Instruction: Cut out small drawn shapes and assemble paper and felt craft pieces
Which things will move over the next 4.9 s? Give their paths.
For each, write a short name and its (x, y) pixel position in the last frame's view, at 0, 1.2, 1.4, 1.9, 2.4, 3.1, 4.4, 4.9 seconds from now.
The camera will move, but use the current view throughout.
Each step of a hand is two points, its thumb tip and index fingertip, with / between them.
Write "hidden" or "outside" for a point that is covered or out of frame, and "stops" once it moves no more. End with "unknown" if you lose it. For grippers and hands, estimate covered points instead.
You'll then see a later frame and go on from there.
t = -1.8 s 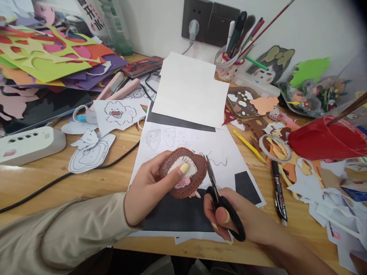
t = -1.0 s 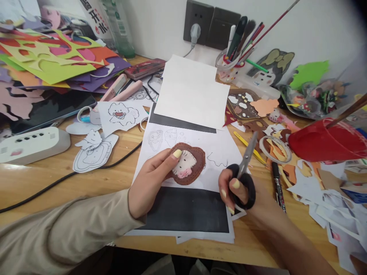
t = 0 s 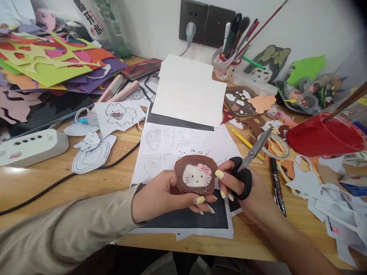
brown felt piece with white cat face: (196, 176) (206, 169) (213, 179) (219, 205) (224, 199) (213, 190) (211, 180) (207, 175)
black-handled scissors: (245, 163) (257, 152) (264, 166) (289, 211) (272, 185) (256, 160) (262, 165) (261, 170)
left hand: (206, 200)/(216, 196) (198, 177)/(197, 188) (200, 184)/(192, 196) (192, 179)/(187, 195) (200, 208)/(190, 206) (200, 213)/(177, 206) (196, 183)/(189, 199) (195, 180)/(188, 195)
right hand: (218, 173)/(217, 174) (234, 157)/(227, 161) (235, 166)/(240, 183) (243, 233)/(238, 245) unknown

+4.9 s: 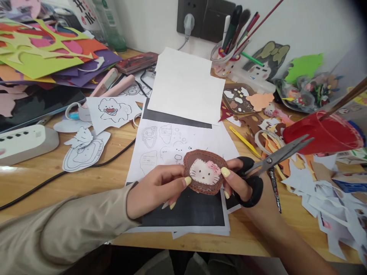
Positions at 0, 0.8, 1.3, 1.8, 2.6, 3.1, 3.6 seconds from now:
brown felt piece with white cat face: (205, 173) (203, 175) (203, 174) (204, 175) (198, 191) stops
black-handled scissors: (259, 168) (257, 170) (252, 171) (251, 165) (271, 150) (269, 147) (270, 147)
left hand: (192, 178)/(184, 193) (193, 182)/(186, 196) (193, 182)/(183, 198) (187, 165)/(191, 160) (183, 175)/(175, 188) (178, 272)/(176, 262) (172, 258)/(179, 245)
right hand: (222, 172)/(222, 171) (220, 174)/(219, 173) (219, 177)/(223, 182) (221, 173)/(223, 178) (244, 152)/(241, 164) (248, 147)/(250, 156) (250, 147)/(252, 155)

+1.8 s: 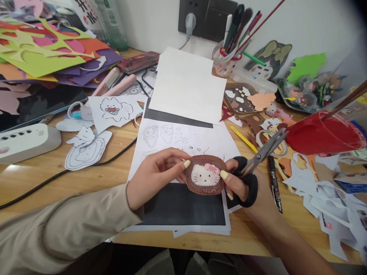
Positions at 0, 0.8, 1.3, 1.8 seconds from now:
brown felt piece with white cat face: (205, 175) (199, 190) stops
black-handled scissors: (253, 164) (273, 150) (271, 147) (272, 146)
left hand: (189, 165)/(192, 160) (184, 174)/(177, 187) (178, 271)/(177, 261) (173, 257)/(180, 244)
right hand: (222, 172)/(225, 177) (246, 151)/(242, 164) (250, 147)/(251, 156) (251, 146)/(254, 154)

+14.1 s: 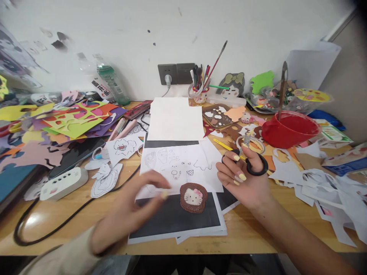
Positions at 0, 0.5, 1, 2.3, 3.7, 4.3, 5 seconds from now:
brown felt piece with white cat face: (193, 198) (192, 199) (123, 149) (128, 146) stops
black-handled scissors: (249, 154) (243, 152) (243, 150) (200, 194) (215, 152) (232, 150) (221, 157)
white paper with small drawn shapes: (184, 171) (184, 171) (184, 171) (184, 171) (184, 167) (179, 163) (184, 167)
left hand: (161, 199)/(165, 185) (196, 219)/(199, 187) (129, 154)/(122, 135) (213, 224)/(206, 178) (181, 186)/(189, 176) (162, 177)/(177, 171) (161, 172)/(180, 171)
right hand: (241, 146)/(240, 160) (236, 147)/(236, 160) (236, 147)/(236, 159) (192, 206)/(191, 207) (207, 161)/(205, 162) (212, 156)/(213, 152) (204, 161)/(202, 155)

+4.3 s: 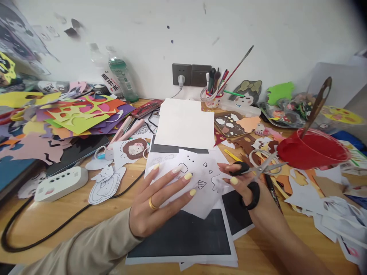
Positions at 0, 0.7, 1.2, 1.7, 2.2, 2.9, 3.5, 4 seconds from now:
black-handled scissors: (256, 174) (242, 179) (244, 184) (228, 183) (220, 173) (204, 190) (222, 183) (203, 191)
white paper with small drawn shapes: (193, 180) (197, 185) (199, 186) (186, 184) (178, 178) (169, 174) stops
left hand: (175, 198)/(193, 194) (172, 189)/(195, 191) (174, 184)/(179, 163) (185, 185)/(187, 178) (175, 174)/(179, 173) (168, 169)/(168, 165) (168, 170)/(172, 167) (166, 169)/(168, 162)
right hand: (231, 176)/(231, 170) (222, 182)/(217, 172) (219, 185)/(226, 186) (207, 184)/(209, 178) (205, 182)/(205, 186) (206, 202)/(206, 219) (237, 207)/(214, 212) (197, 208)/(209, 219)

